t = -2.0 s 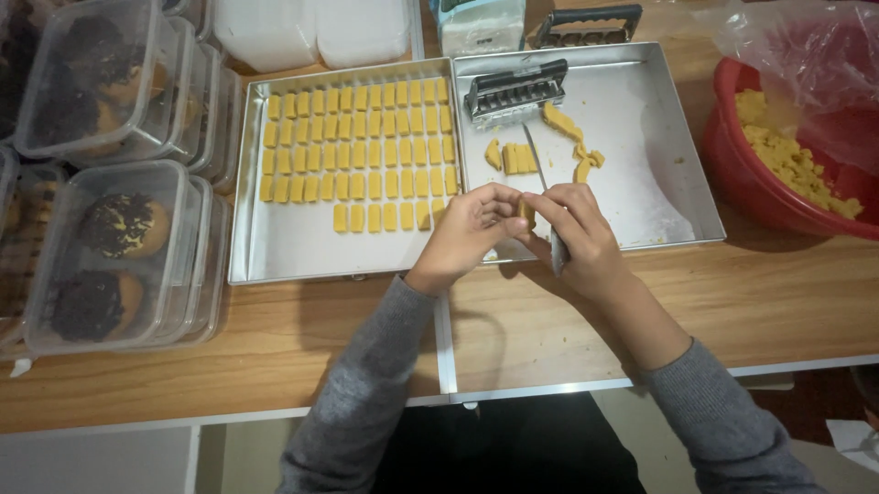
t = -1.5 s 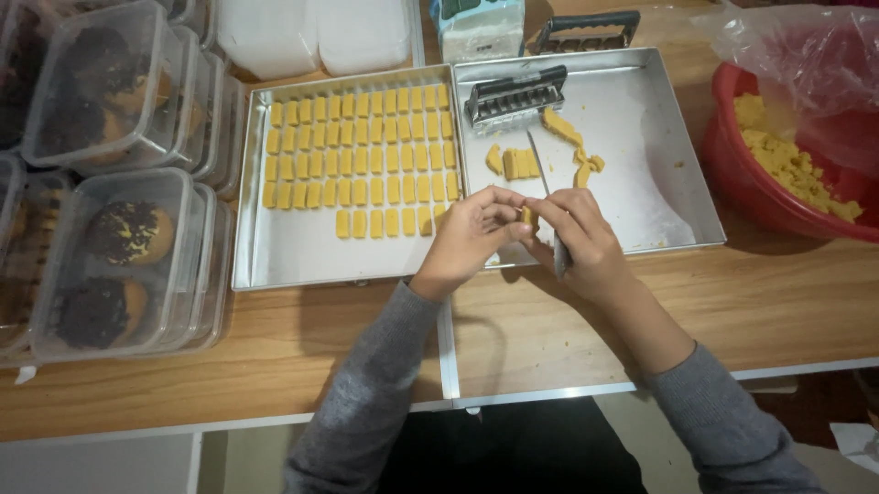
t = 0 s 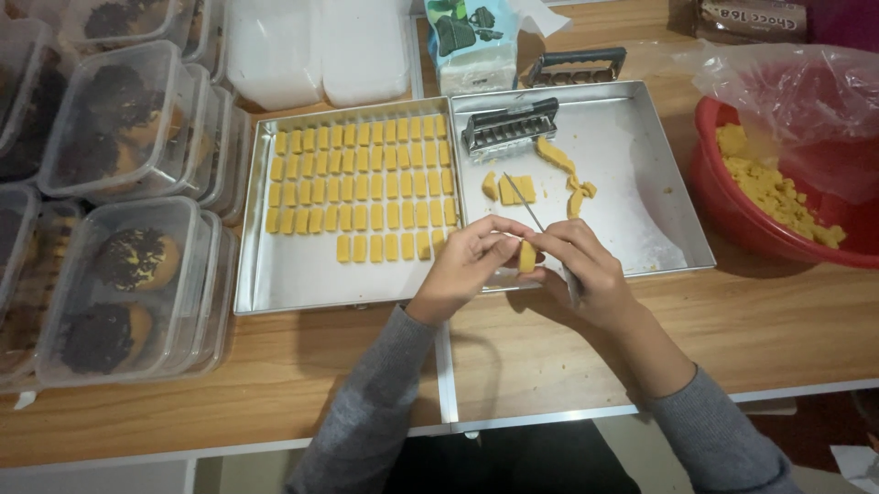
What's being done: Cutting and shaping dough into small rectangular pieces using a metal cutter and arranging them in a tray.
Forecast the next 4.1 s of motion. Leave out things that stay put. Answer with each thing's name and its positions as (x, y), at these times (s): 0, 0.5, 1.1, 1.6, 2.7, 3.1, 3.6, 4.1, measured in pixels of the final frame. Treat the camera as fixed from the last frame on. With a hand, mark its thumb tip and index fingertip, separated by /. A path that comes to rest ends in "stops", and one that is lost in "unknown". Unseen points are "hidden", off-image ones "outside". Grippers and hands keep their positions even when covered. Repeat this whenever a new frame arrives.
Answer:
metal table knife: (543, 232) (553, 227) (529, 255) (552, 236) (557, 228) stops
small rectangular dough piece: (526, 257) (522, 249) (490, 215) (392, 196) (329, 251) stops
left hand: (518, 236)/(530, 225) (518, 240)/(523, 225) (487, 216)/(481, 194) (395, 206)/(385, 181) (321, 244)/(327, 239) (328, 243)/(329, 238) (335, 246)/(331, 237) (336, 248)/(332, 238)
right hand: (528, 266)/(528, 231) (525, 269)/(541, 226) (518, 288)/(526, 287) (544, 266)/(554, 272) (557, 256)/(566, 258) stops

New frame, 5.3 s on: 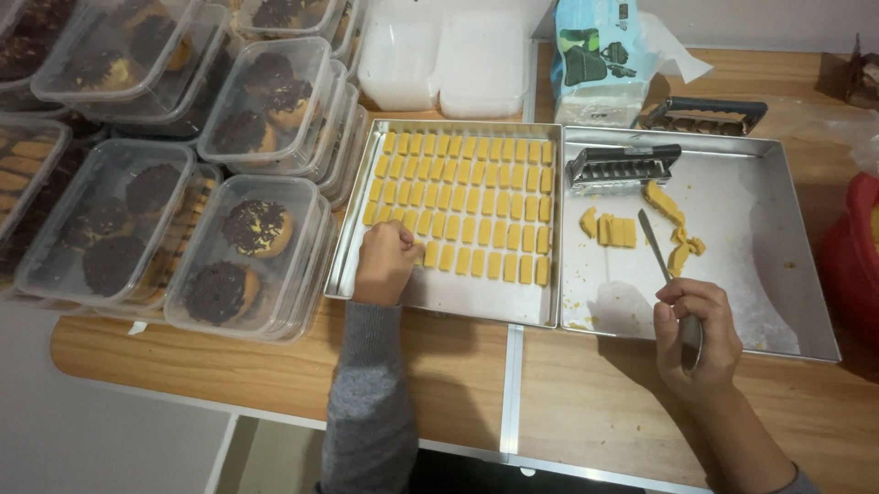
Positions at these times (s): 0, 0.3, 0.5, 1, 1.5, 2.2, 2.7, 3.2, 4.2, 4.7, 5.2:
metal table knife: (668, 279) (668, 279) (669, 279) (670, 278) (675, 277) (679, 275) (690, 279) (676, 307) (666, 302) stops
left hand: (418, 249)/(411, 251) (415, 252)/(410, 252) (411, 252)/(409, 253) (408, 250)/(410, 251) (402, 249)/(408, 246) (408, 269)/(420, 242) (405, 267)/(417, 241) (525, 260)/(530, 257) (588, 328)/(584, 331) stops
right hand: (666, 305)/(674, 313) (666, 305)/(674, 313) (665, 305)/(673, 311) (670, 304)/(679, 314) (673, 302)/(681, 310) (680, 300)/(683, 308) (706, 308)/(693, 293) (663, 334)/(652, 321) (640, 323)/(638, 319) (653, 323)/(642, 316) (641, 319)/(634, 307)

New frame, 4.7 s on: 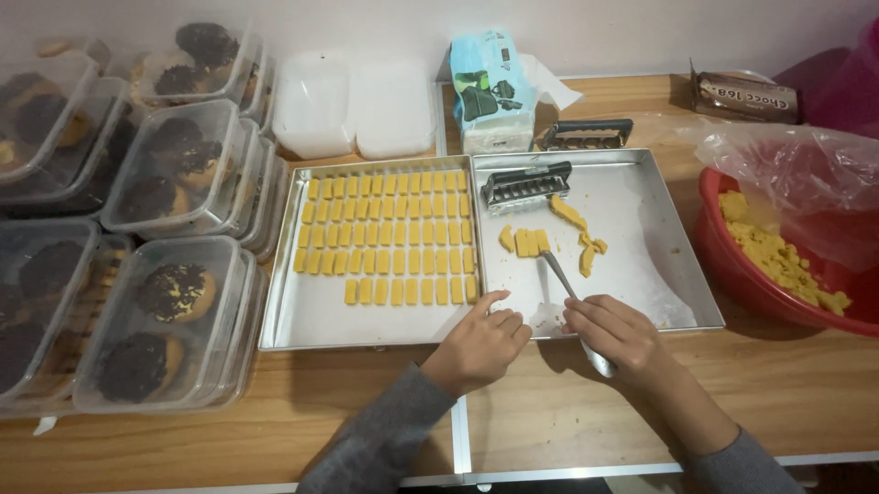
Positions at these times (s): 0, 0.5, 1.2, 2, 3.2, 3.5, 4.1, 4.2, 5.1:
metal table knife: (574, 298) (568, 296) (566, 284) (546, 328) (584, 306) (577, 314) (551, 330) (550, 329) (557, 329)
small rectangular dough piece: (543, 242) (543, 242) (544, 232) (494, 266) (500, 271) (498, 266) stops
left hand: (519, 333)/(517, 338) (519, 335)/(519, 338) (528, 353)/(518, 337) (500, 264)/(487, 255) (512, 274)/(512, 251) (510, 275)/(506, 244) (507, 276)/(500, 251) (506, 275)/(500, 251) (508, 278)/(493, 242)
right hand: (564, 321)/(555, 316) (553, 318)/(545, 309) (565, 336)/(551, 286) (556, 365)/(539, 344) (605, 305)/(590, 305) (616, 389)/(587, 317) (568, 368)/(558, 346) (560, 376)/(556, 348) (572, 365)/(555, 339)

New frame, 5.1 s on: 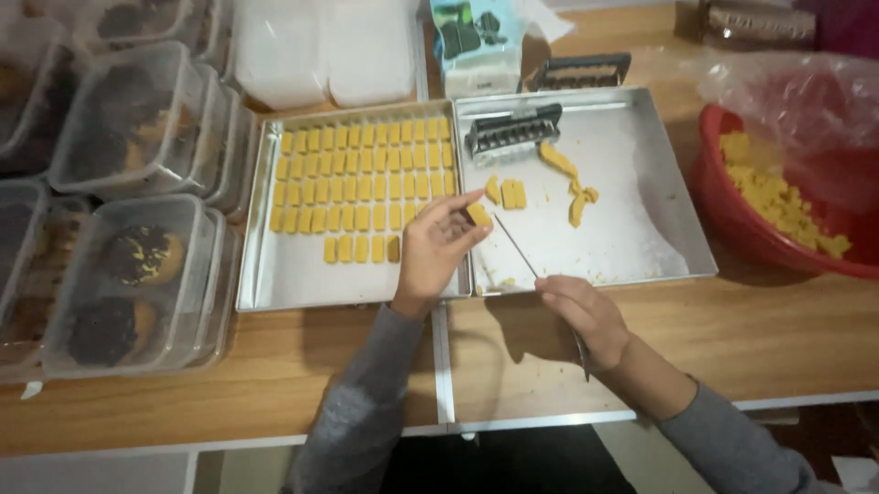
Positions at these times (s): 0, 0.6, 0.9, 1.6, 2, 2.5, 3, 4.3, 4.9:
metal table knife: (541, 281) (533, 284) (557, 272) (576, 251) (578, 249) (597, 229) (560, 259) (583, 235) (586, 230)
small rectangular dough piece: (478, 214) (482, 220) (482, 223) (503, 247) (504, 249) (486, 222) (478, 222) (381, 216) (336, 216)
left hand: (490, 229)/(474, 192) (500, 233)/(485, 195) (499, 233)/(483, 202) (514, 263)/(517, 234) (514, 264)/(518, 236) (494, 233)/(485, 192) (493, 235)/(475, 194) (392, 207)/(373, 188) (341, 209)/(329, 192)
right hand: (556, 317)/(539, 291) (544, 314)/(531, 299) (568, 291)/(558, 273) (612, 226)/(601, 225) (615, 225)/(604, 223) (626, 233)/(614, 227) (580, 286)/(570, 267) (592, 240)/(583, 240) (603, 231)/(588, 231)

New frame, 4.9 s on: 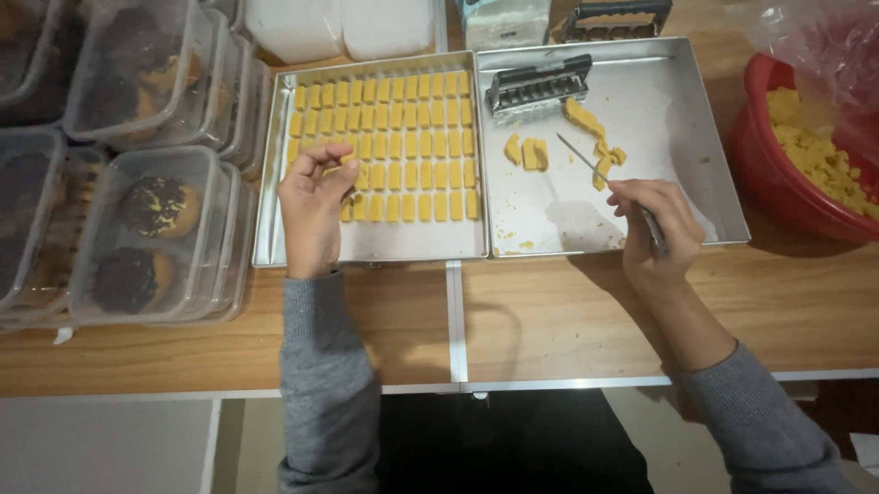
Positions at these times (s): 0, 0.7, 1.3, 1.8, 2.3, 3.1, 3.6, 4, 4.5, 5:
small rectangular dough piece: (352, 170) (354, 175) (348, 170) (339, 181) (323, 186) (319, 188) (311, 191) (301, 180) (297, 175) (298, 173)
left hand: (357, 163)/(344, 145) (348, 159)/(339, 149) (338, 159)/(332, 148) (331, 160)/(322, 152) (316, 165)/(308, 160) (311, 168)/(309, 163) (310, 167)/(302, 160) (303, 169)/(300, 155) (311, 172)/(297, 155) (309, 174)/(293, 158)

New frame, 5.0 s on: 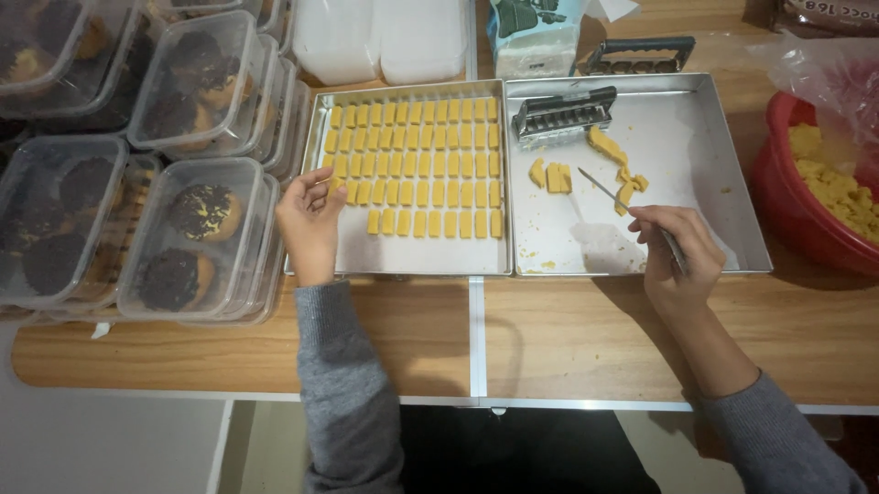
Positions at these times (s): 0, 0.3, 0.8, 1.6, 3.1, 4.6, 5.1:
small rectangular dough piece: (334, 187) (333, 186) (334, 187) (322, 189) (358, 223) stops
left hand: (345, 187)/(330, 172) (343, 189)/(330, 173) (341, 189)/(330, 176) (325, 199)/(319, 184) (352, 222)/(360, 212) (342, 219)/(363, 217) (339, 222)/(355, 211)

